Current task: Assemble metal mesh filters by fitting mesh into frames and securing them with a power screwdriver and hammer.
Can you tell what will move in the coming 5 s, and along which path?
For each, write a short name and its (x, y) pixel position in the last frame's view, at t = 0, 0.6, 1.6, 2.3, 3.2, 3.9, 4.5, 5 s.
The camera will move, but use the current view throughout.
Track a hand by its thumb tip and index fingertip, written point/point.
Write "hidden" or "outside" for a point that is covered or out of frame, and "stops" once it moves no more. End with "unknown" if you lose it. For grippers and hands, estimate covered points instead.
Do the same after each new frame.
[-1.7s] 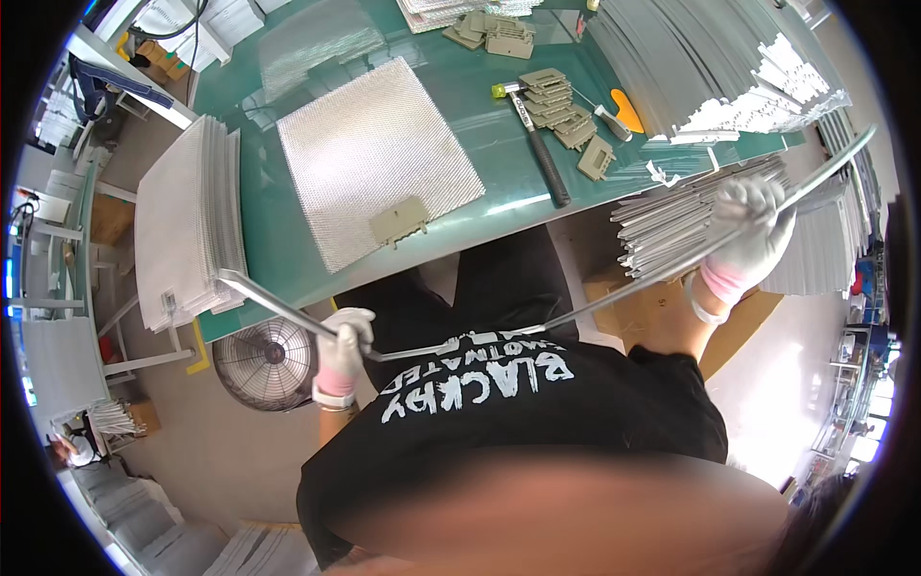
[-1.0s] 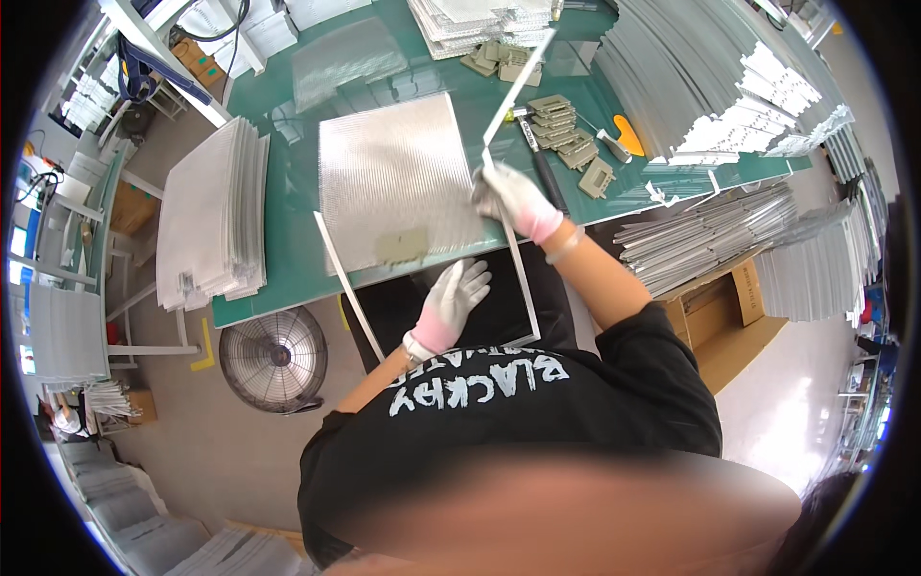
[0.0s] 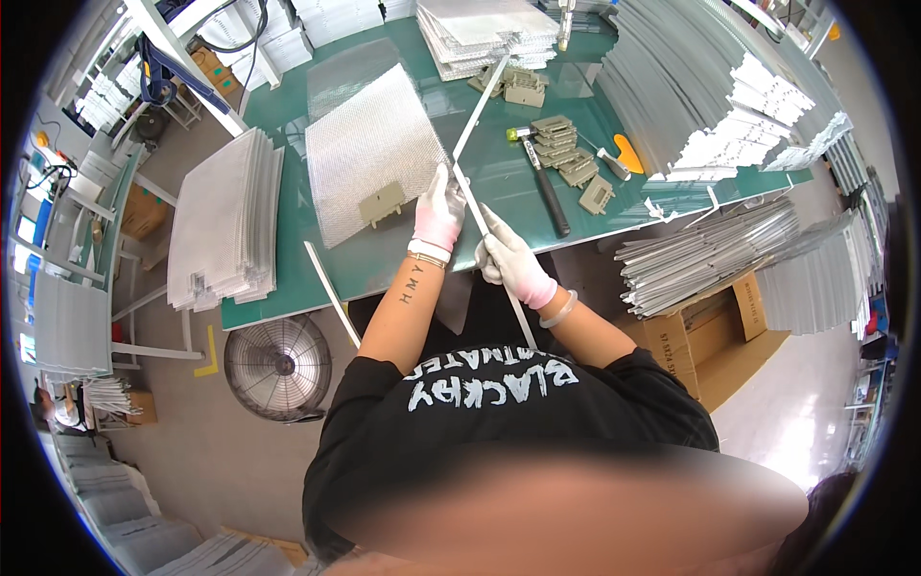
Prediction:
silver mesh sheet with latch: (374, 156) (368, 162) (385, 160) (370, 82) (357, 5) (360, 28) (357, 47) (362, 58)
bendable aluminum frame: (482, 228) (478, 226) (515, 245) (537, 232) (514, 172) (513, 174) (514, 172) (508, 180)
left hand: (437, 169)/(448, 165) (436, 172)/(446, 169) (335, 232)/(328, 208) (269, 243)/(261, 215) (285, 149)/(276, 135) (292, 171)/(269, 140) (265, 167)/(252, 145) (281, 175)/(267, 149)
right hand: (486, 239)/(480, 210) (483, 238)/(475, 207) (472, 174)/(473, 176) (524, 150)/(520, 140) (500, 83)/(496, 58) (510, 96)/(509, 86) (517, 91)/(510, 71) (521, 96)/(523, 70)

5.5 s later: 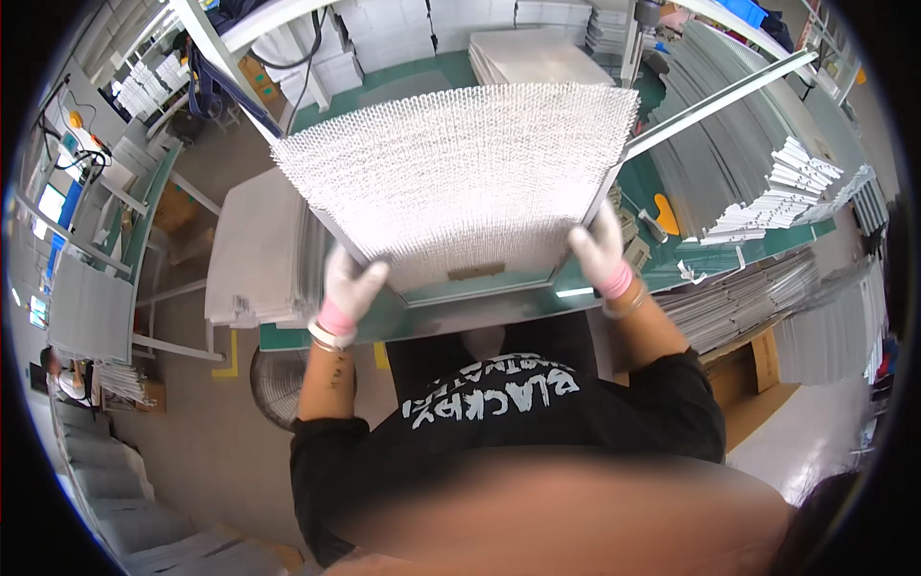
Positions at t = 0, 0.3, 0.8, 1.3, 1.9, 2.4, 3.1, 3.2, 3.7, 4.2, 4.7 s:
silver mesh sheet with latch: (460, 180) (463, 188) (463, 208) (463, 215) (472, 262) (477, 283) (496, 365) (490, 335) (481, 297) (495, 381) (455, 250)
bendable aluminum frame: (583, 223) (570, 242) (571, 245) (581, 210) (599, 246) (573, 251) (581, 301) (575, 274) (567, 251) (582, 309) (554, 230)
left hand: (379, 261)/(373, 226) (355, 224)/(341, 199) (352, 249)/(334, 226) (402, 276)/(393, 245) (400, 312)/(397, 265) (339, 329)/(357, 316) (438, 344)/(466, 311) (352, 364)/(426, 335) (363, 348)/(373, 331) (414, 332)/(429, 312) (344, 280)/(341, 273)
right hand: (571, 223)/(572, 187) (576, 185)/(575, 160) (573, 207)/(571, 176) (549, 229)/(541, 203) (560, 276)/(546, 231) (614, 241)/(604, 251) (617, 368)/(614, 359) (616, 322)/(610, 314) (609, 273)/(598, 268) (615, 384)/(611, 369) (568, 231)/(573, 210)

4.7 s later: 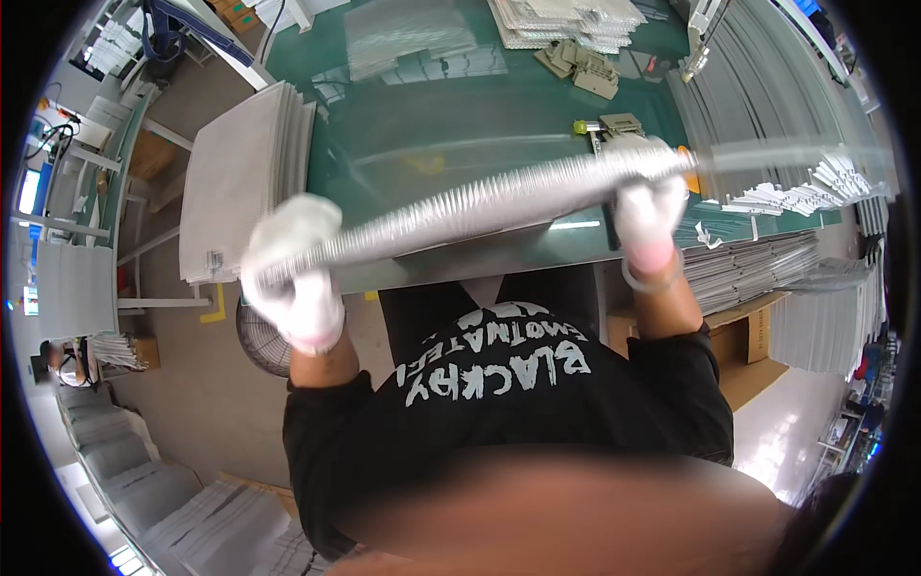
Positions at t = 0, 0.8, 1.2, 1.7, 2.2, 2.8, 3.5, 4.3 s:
silver mesh sheet with latch: (468, 209) (455, 161) (500, 300) (502, 347) (499, 341) (473, 184) (490, 330) (487, 325)
bendable aluminum frame: (597, 194) (600, 165) (605, 226) (596, 263) (602, 262) (605, 173) (590, 243) (589, 243)
left hand: (325, 257)/(320, 245) (286, 162)/(279, 147) (387, 321)/(416, 305) (383, 270)/(404, 258) (514, 248)/(532, 223) (300, 222)/(296, 211) (469, 278)/(487, 231) (503, 244)/(517, 215)
right hand: (604, 189)/(609, 161) (615, 107)/(604, 94) (668, 295)/(648, 272) (661, 351)/(649, 334) (662, 357)/(646, 327) (607, 125)/(593, 118) (647, 327)/(628, 309) (652, 327)/(630, 308)

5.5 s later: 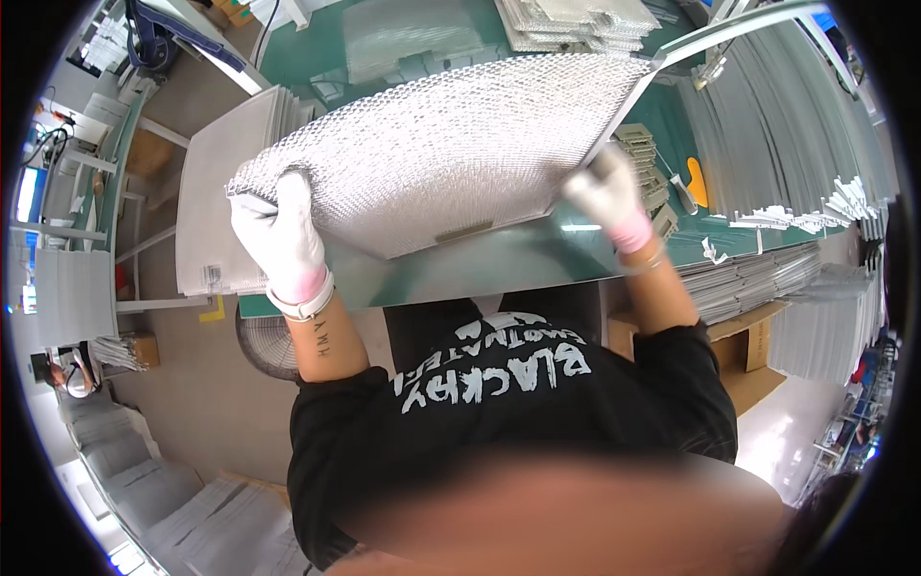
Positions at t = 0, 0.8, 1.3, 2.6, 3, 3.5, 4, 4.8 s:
silver mesh sheet with latch: (446, 158) (505, 200) (519, 171) (515, 234) (490, 224) (469, 188) (455, 186) (489, 154)
bendable aluminum frame: (597, 148) (644, 172) (669, 186) (501, 191) (442, 163) (420, 102) (422, 108) (489, 59)
left hand: (292, 172)/(279, 158) (366, 264)/(367, 247) (356, 157)/(353, 149) (407, 227)/(389, 197) (388, 183)/(274, 154) (366, 129)/(292, 110) (334, 138)/(284, 113) (319, 115)/(293, 82)
right hand: (559, 177)/(567, 149) (644, 177)/(770, 151) (652, 128)/(791, 86) (647, 209)/(618, 202) (598, 175)/(517, 156) (588, 126)/(492, 99) (560, 130)/(476, 89) (654, 179)/(663, 150)

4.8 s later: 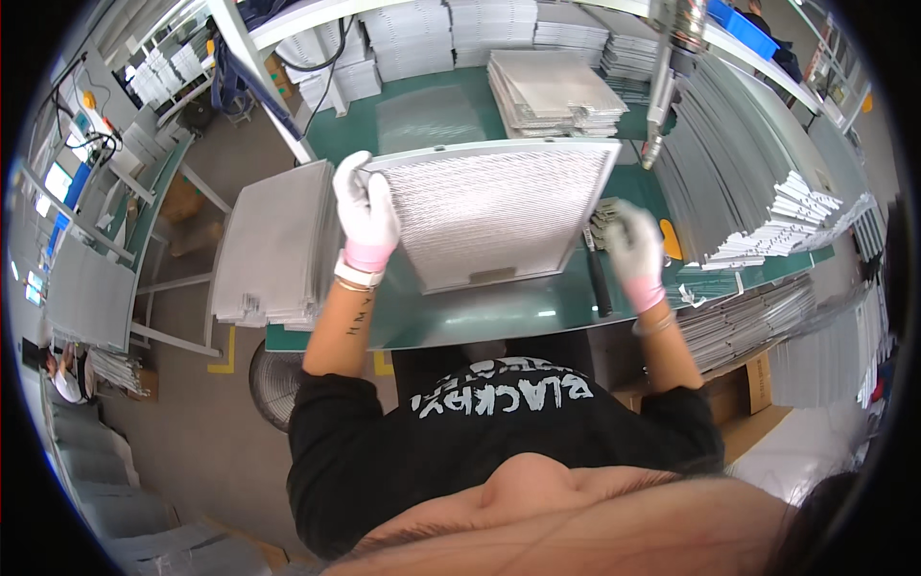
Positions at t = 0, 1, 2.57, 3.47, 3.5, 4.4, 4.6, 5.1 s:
silver mesh sheet with latch: (489, 213) (451, 222) (438, 216) (456, 202) (456, 202) (470, 182) (471, 182) (468, 198)
bendable aluminum frame: (489, 147) (447, 185) (452, 180) (470, 181) (470, 181) (485, 147) (486, 150) (458, 210)
black-handled hammer with yellow-green tip: (594, 266) (584, 249) (740, 158) (601, 257) stops
orange power screwdriver with gray screw feeder: (679, 46) (679, 46) (679, 46) (679, 46) (679, 46) (571, 73) stops
left hand: (375, 176)/(362, 148) (537, 199)/(532, 189) (566, 198)/(544, 198) (583, 221)/(562, 225) (582, 218)/(562, 223) (594, 195)/(583, 192) (590, 202)/(585, 195) (588, 202)/(587, 186)
right hand: (621, 235)/(625, 210) (571, 283)/(563, 268) (728, 215)/(737, 157) (650, 210)/(654, 187) (665, 167)/(685, 142) outside/(606, 6) (592, 12)/(583, 34) (581, 22)/(565, 32)

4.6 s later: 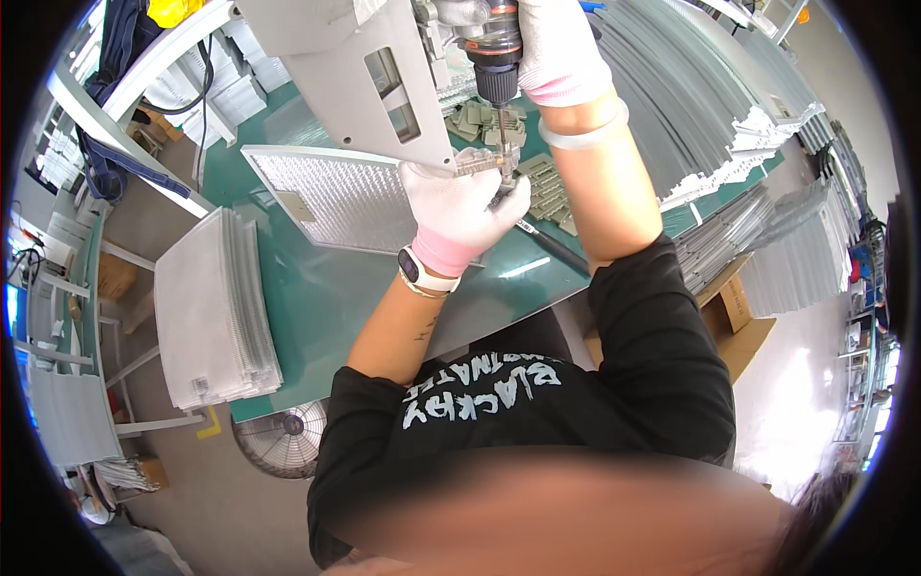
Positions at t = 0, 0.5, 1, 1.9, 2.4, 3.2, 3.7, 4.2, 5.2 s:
silver mesh sheet with latch: (367, 202) (368, 224) (367, 210) (469, 343) (498, 351) (508, 349) (507, 352) (460, 344) (428, 313)
bendable aluminum frame: (374, 158) (361, 242) (357, 171) (441, 304) (479, 336) (500, 334) (497, 336) (433, 288) (419, 292)
orange power screwdriver with gray screw feeder: (439, 50) (410, 71) (449, 58) (454, 111) (414, 220) (432, 240) (424, 253) (554, 50) (535, 41)
left hand: (514, 185)/(505, 178) (511, 185)/(506, 168) (503, 200)/(493, 188) (423, 320)/(411, 314) (468, 350)/(455, 332) (479, 346)/(468, 325) (480, 347)/(469, 321) (423, 304)/(406, 298) (426, 199)/(394, 179)
right hand: outside outside outside (557, 2)/(521, 16) (480, 135)/(437, 147) (468, 254)/(395, 171) (467, 259)/(387, 181) outside (500, 182)/(467, 125)

